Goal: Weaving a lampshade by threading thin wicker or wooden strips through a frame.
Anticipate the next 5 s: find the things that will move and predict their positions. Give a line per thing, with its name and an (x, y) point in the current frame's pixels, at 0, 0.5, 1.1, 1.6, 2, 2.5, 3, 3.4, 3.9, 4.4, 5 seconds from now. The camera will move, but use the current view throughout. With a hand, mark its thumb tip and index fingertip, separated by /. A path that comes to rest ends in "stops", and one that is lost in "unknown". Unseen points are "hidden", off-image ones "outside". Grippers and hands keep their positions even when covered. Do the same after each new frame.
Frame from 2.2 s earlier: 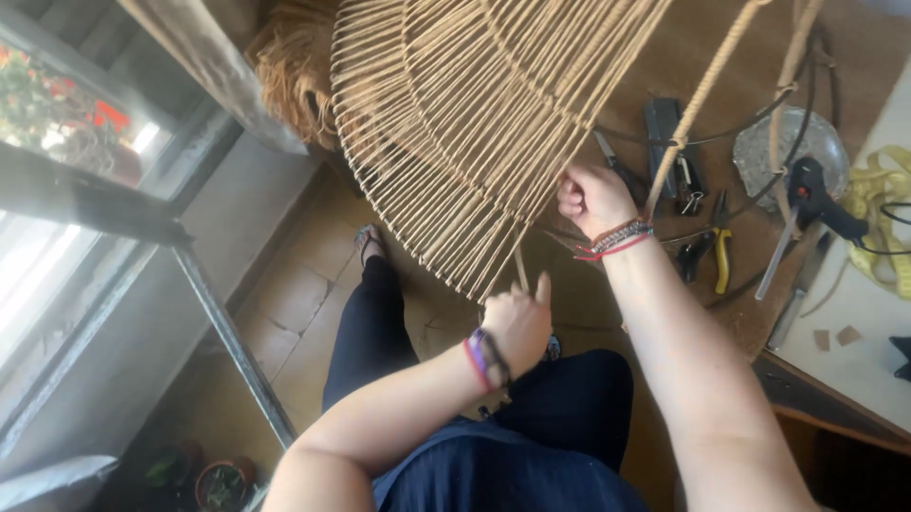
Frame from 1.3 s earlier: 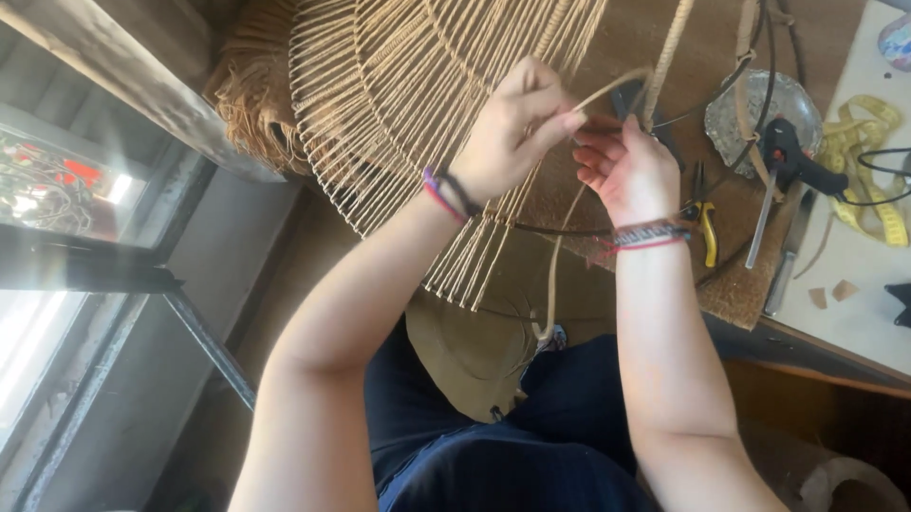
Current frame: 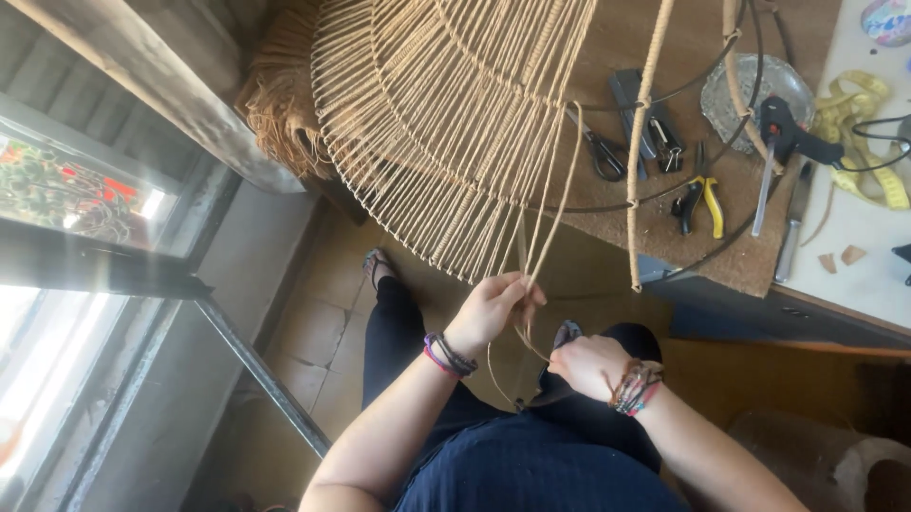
thin tan weaving strand: (528, 324) (555, 285) (582, 368) (589, 274) (514, 336) (442, 304) (536, 209) (560, 196) (594, 326) (540, 285) (565, 326)
left hand: (533, 281)/(548, 301) (525, 286)/(522, 301) (520, 298)/(511, 282) (513, 285)/(521, 236) (508, 267)/(526, 218) (518, 263)/(521, 212) (587, 235)/(561, 218) (595, 270)/(593, 224) (523, 236)/(542, 238) (521, 302)/(512, 331) (527, 328)/(499, 333)
right hand: (553, 364)/(563, 367) (552, 327)/(543, 295) (589, 318)/(566, 315) (603, 139)/(578, 133) (555, 354)/(541, 331) (548, 184)/(547, 182) (539, 184)/(533, 202) (568, 128)/(568, 135) (714, 312)/(700, 326) (537, 332)/(530, 314) (615, 249)/(574, 239)

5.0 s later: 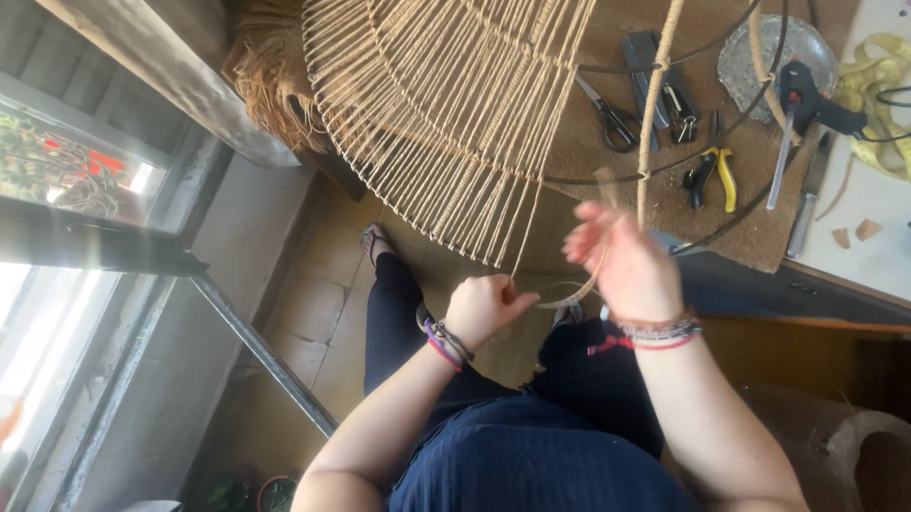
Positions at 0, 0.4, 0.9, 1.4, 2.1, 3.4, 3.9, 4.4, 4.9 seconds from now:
thin tan weaving strand: (572, 296) (561, 296) (562, 290) (577, 308) (537, 320) (513, 316) (540, 265) (535, 280) (572, 274)
left hand: (533, 300)/(505, 306) (535, 300)/(513, 314) (529, 298)/(507, 309) (524, 291)/(505, 299) (500, 269)/(518, 280) (481, 276)/(518, 279) (508, 293)/(520, 327) (519, 304)/(511, 333) (527, 315)/(500, 323)
right hand: (627, 214)/(584, 206) (563, 255)/(539, 251) (624, 224)/(585, 208) (653, 197)/(601, 176) (555, 310)/(543, 284) (526, 352)/(520, 358) (546, 363)/(556, 371) (543, 340)/(548, 350) (560, 317)/(534, 300)

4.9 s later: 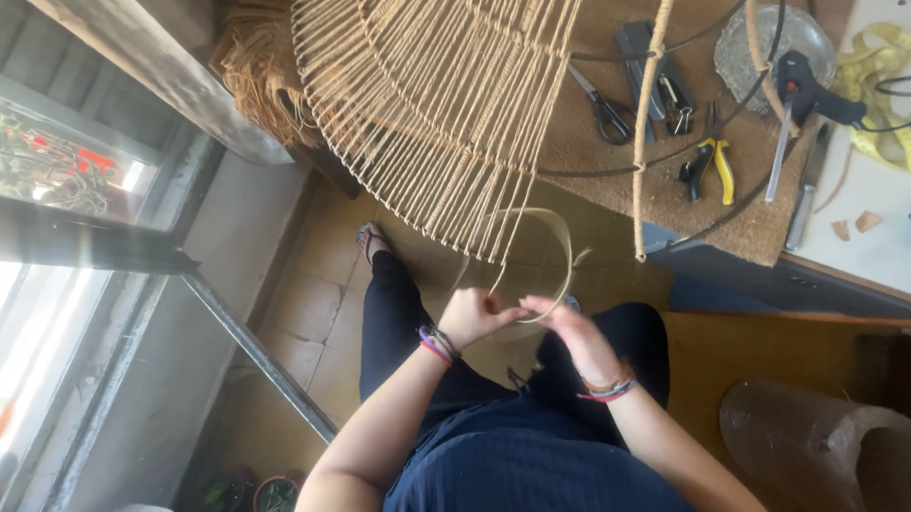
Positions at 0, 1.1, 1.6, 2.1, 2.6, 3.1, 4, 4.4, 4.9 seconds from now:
thin tan weaving strand: (567, 270) (516, 295) (540, 181) (542, 184) (573, 233) (562, 284) (541, 310) (580, 286) (554, 345)
left hand: (522, 313)/(495, 320) (503, 216)/(499, 223) (504, 198)/(498, 190) (489, 250)/(480, 226) (516, 294)/(550, 298) (516, 278)/(531, 292) (530, 310)/(526, 310) (515, 301)/(523, 291) (504, 277)/(520, 281)
right hand: (555, 314)/(529, 297) (535, 340)/(518, 353) (560, 137)/(556, 140) (545, 132)/(544, 145) (541, 271)/(533, 272) (576, 353)/(577, 372) (564, 346)/(555, 356) (579, 339)/(585, 362) (593, 223)/(566, 204)

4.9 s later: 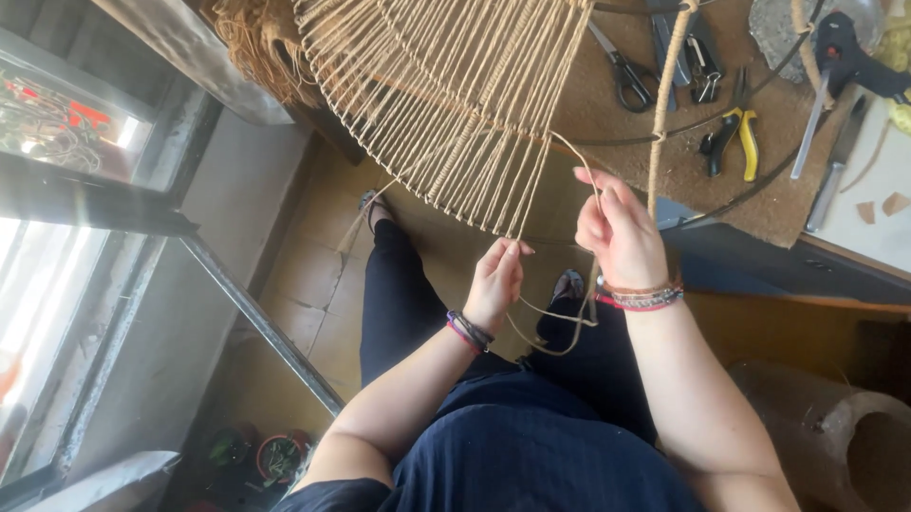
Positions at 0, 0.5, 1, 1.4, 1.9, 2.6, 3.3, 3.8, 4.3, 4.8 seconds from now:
thin tan weaving strand: (558, 316) (535, 281) (523, 254) (507, 279) (576, 185) (551, 265) (542, 284) (566, 258) (545, 323) (539, 202)
left hand: (511, 245)/(526, 250) (512, 244)/(529, 248) (512, 248)/(527, 251) (515, 218)/(524, 225) (509, 231)/(474, 197) (533, 264)/(518, 297) (548, 276)/(553, 293) (543, 279)/(533, 306) (517, 242)/(516, 257) (530, 231)/(532, 199)
right hand: (608, 190)/(580, 169) (558, 304)/(536, 275) (525, 243)/(512, 261) (551, 229)/(550, 223) (559, 224)/(552, 226) (565, 313)/(566, 310) (561, 317)/(567, 329) (566, 339)/(565, 325) (582, 312)/(565, 295) (544, 175)/(552, 172)

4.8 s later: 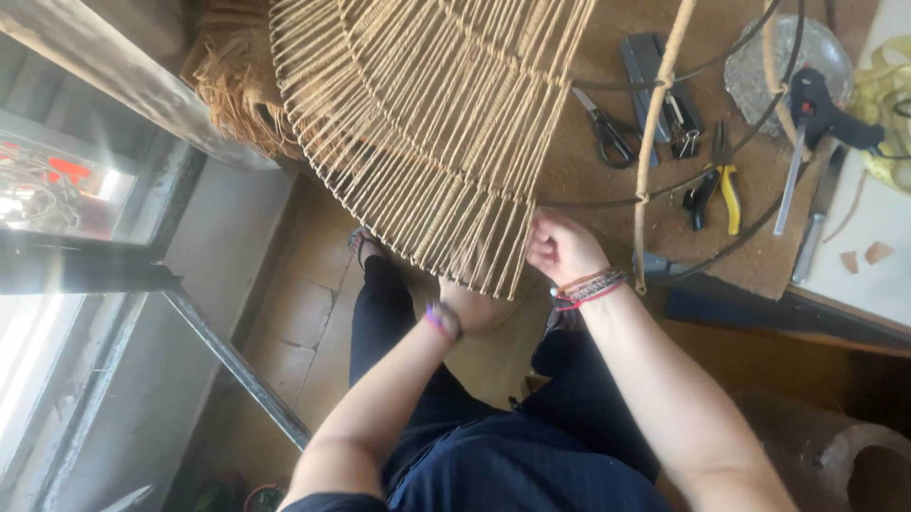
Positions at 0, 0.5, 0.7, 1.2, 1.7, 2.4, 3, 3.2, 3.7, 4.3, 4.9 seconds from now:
thin tan weaving strand: (524, 256) (593, 171) (589, 154) (548, 288) (538, 351) (572, 310) (559, 348) (457, 320) (561, 192) (578, 251) (622, 112)
left hand: (515, 283)/(518, 249) (561, 137)/(566, 112) (561, 167)/(546, 166) (546, 352)/(536, 361) (529, 301)/(542, 323) (526, 337)/(515, 322) (500, 321)/(515, 280) (525, 308)/(523, 253) (593, 216)/(560, 182) (629, 37)/(628, 11) (624, 57)/(611, 63)
right hand: (528, 231)/(536, 228) (551, 136)/(539, 141) (557, 195)/(551, 199) (606, 199)/(562, 223) (561, 377)/(567, 393) (569, 374)/(550, 376) (577, 376)/(585, 378) (599, 282)/(590, 271) (552, 170)/(560, 182) (648, 11)/(625, 17) (584, 180)/(583, 176)

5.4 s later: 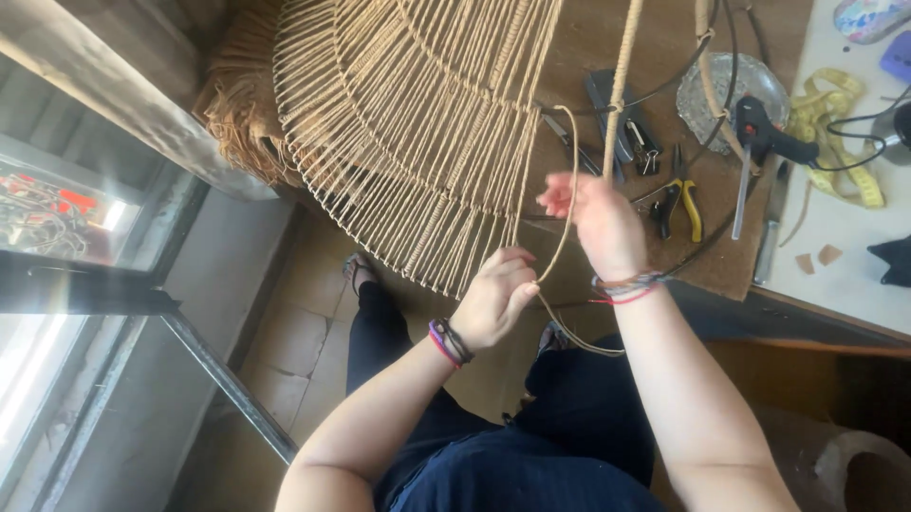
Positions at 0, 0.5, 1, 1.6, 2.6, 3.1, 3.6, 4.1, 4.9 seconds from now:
thin tan weaving strand: (552, 265) (550, 195) (530, 283) (615, 215) (507, 173) (519, 190) outside outside (589, 149)
left hand: (537, 286)/(533, 296) (526, 222)/(547, 238) (529, 259)/(529, 267) (548, 203)/(515, 114) (585, 122)/(532, 84) (591, 89)/(587, 100) outside outside outside/(612, 31)
right hand: (587, 182)/(551, 179) (538, 321)/(547, 339) (544, 321)/(531, 305) (742, 60)/(661, 68) (551, 31)/(558, 39) (545, 46)/(548, 55) outside outside (606, 219)/(634, 248)

